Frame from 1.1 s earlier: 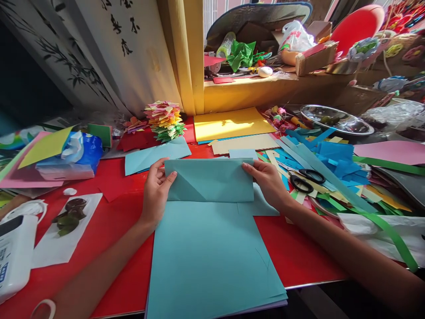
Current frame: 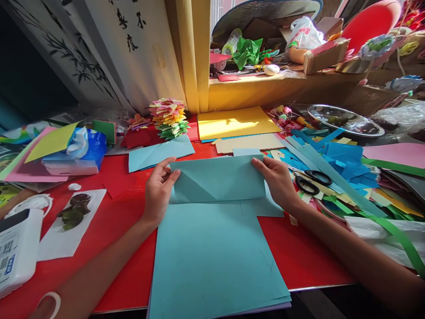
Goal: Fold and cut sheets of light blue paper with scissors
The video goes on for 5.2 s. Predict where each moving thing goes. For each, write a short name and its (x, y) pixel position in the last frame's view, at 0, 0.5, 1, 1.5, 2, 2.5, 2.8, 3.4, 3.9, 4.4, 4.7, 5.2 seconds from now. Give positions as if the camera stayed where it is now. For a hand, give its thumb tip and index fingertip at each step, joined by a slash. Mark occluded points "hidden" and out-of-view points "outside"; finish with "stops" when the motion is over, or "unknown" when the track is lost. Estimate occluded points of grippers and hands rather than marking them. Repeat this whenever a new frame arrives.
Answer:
folded light blue paper sheet: (217, 180) (219, 180) (220, 180) (222, 180) (223, 181) (224, 181) (224, 182) (224, 193) (222, 193) (222, 191) (217, 194) (220, 194)
left hand: (179, 170)/(176, 159) (182, 172)/(179, 164) (184, 173)/(180, 165) (186, 175)/(181, 166) (185, 175)/(182, 167) (186, 175)/(183, 169) (186, 175)/(184, 170) (189, 191)/(205, 182) (188, 192)/(210, 183) (205, 191)/(217, 183) (251, 215)/(261, 205) (212, 225)/(231, 212)
right hand: (255, 161)/(266, 173) (256, 159)/(269, 172) (257, 159)/(267, 171) (258, 158)/(269, 170) (259, 157)/(271, 170) (260, 156)/(275, 170) (259, 157)/(273, 171) (251, 166)/(251, 174) (256, 172)/(252, 177) stops

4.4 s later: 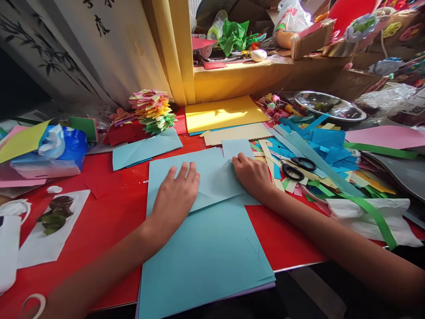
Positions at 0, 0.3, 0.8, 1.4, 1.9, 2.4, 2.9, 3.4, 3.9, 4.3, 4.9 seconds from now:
folded light blue paper sheet: (210, 183) (205, 187) (208, 186) (206, 189) (208, 185) (209, 187) (210, 187) (197, 164) (208, 213) (212, 226) (207, 239)
left hand: (192, 185)/(204, 176) (238, 205)/(248, 195) (200, 217)/(218, 204) (152, 243)/(181, 218) (152, 242)/(181, 217) (153, 241)/(181, 218) (194, 223)/(191, 209) (168, 166)/(175, 173) (190, 178)/(186, 184) (189, 178)/(183, 185) (185, 178)/(178, 193)
right hand: (243, 164)/(239, 168) (243, 163)/(239, 168) (243, 163)/(240, 168) (238, 163)/(237, 162) (207, 228)/(195, 212) (263, 209)/(248, 195) (264, 209)/(251, 195) (272, 172)/(248, 167) (213, 176)/(215, 181) (215, 175)/(211, 181) (214, 182)/(216, 187)

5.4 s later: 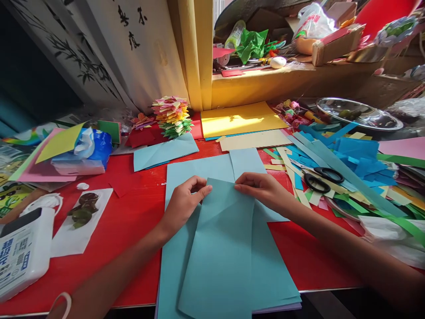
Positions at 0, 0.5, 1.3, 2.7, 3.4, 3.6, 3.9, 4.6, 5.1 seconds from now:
folded light blue paper sheet: (222, 248) (216, 255) (261, 263) (261, 262) (237, 245) (225, 231) (216, 218) (195, 198) (161, 167)
left hand: (212, 186)/(207, 194) (219, 193)/(222, 202) (216, 188)/(213, 188) (222, 199)/(222, 206) (206, 182)/(206, 188) (196, 174)/(196, 180) (186, 168)/(186, 173) (163, 158)/(163, 161) (121, 144)/(119, 141)
right hand: (237, 188)/(236, 193) (235, 188)/(232, 192) (232, 186)/(226, 191) (229, 198)/(225, 205) (231, 199)/(227, 204) (232, 197)/(227, 203) (232, 195)/(228, 201) (233, 194)/(230, 199) (241, 178)/(241, 186)

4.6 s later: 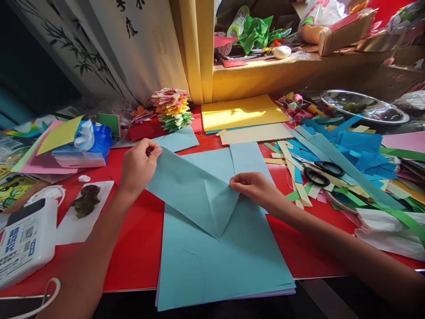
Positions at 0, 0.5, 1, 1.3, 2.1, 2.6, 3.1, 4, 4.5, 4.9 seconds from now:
folded light blue paper sheet: (194, 190) (160, 158) (274, 247) (264, 253) (244, 228) (210, 196) (189, 175) (275, 258) (266, 259) (264, 257)
left hand: (162, 150)/(162, 152) (119, 134)/(117, 132) (215, 182)/(214, 187) (222, 189)/(222, 196) (206, 176)/(205, 182) (172, 155)/(172, 158) (150, 150)/(152, 151) (217, 188)/(219, 193) (222, 189)/(222, 195) (221, 189)/(221, 197)
right hand: (232, 186)/(229, 191) (241, 170)/(240, 177) (229, 180)/(221, 185) (226, 189)/(222, 196) (230, 187)/(225, 194) (234, 181)/(230, 186) (247, 164)/(244, 168) (227, 188)/(223, 194) (225, 190)/(221, 197) (226, 191)/(221, 197)

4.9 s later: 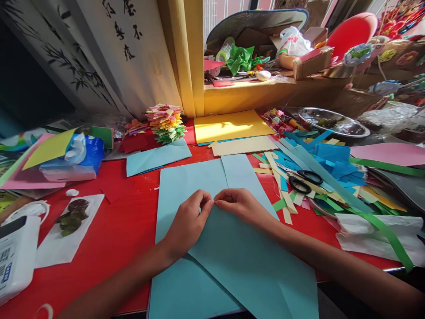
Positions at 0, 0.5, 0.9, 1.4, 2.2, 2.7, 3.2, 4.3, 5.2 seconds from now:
folded light blue paper sheet: (254, 266) (227, 234) (196, 205) (163, 173) (250, 263) (241, 253) (212, 224) (162, 183) (256, 265)
left hand: (213, 200)/(213, 208) (193, 182)/(192, 188) (164, 164)/(164, 168) (117, 151)/(120, 151) (212, 199)/(210, 207) (205, 192)/(203, 199) (182, 175)/(181, 181) (129, 157)/(128, 158) (214, 204)/(212, 211)
right hand: (218, 202)/(213, 207) (222, 195)/(217, 201) (223, 191)/(219, 196) (233, 177)/(231, 183) (216, 200)/(210, 207) (219, 199)/(216, 206) (223, 196)/(219, 202) (233, 181)/(231, 187) (217, 204)/(214, 210)

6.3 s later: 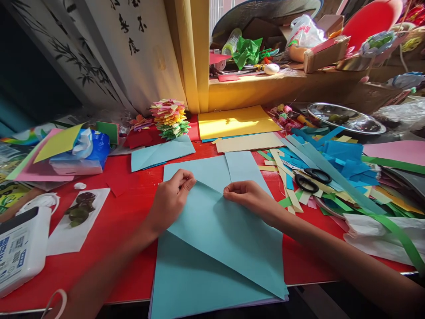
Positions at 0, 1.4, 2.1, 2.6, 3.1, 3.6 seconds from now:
folded light blue paper sheet: (229, 233) (215, 231) (192, 203) (153, 159) (179, 171) (201, 174)
left hand: (195, 180)/(194, 185) (185, 170)/(182, 176) (161, 157)/(158, 160) (107, 140)/(103, 139) (148, 151)/(150, 147) (169, 162)/(166, 154)
right hand: (226, 195)/(224, 201) (225, 196)/(222, 202) (229, 192)/(227, 198) (232, 182)/(232, 189) (239, 168)/(233, 159) (244, 174)/(245, 146)

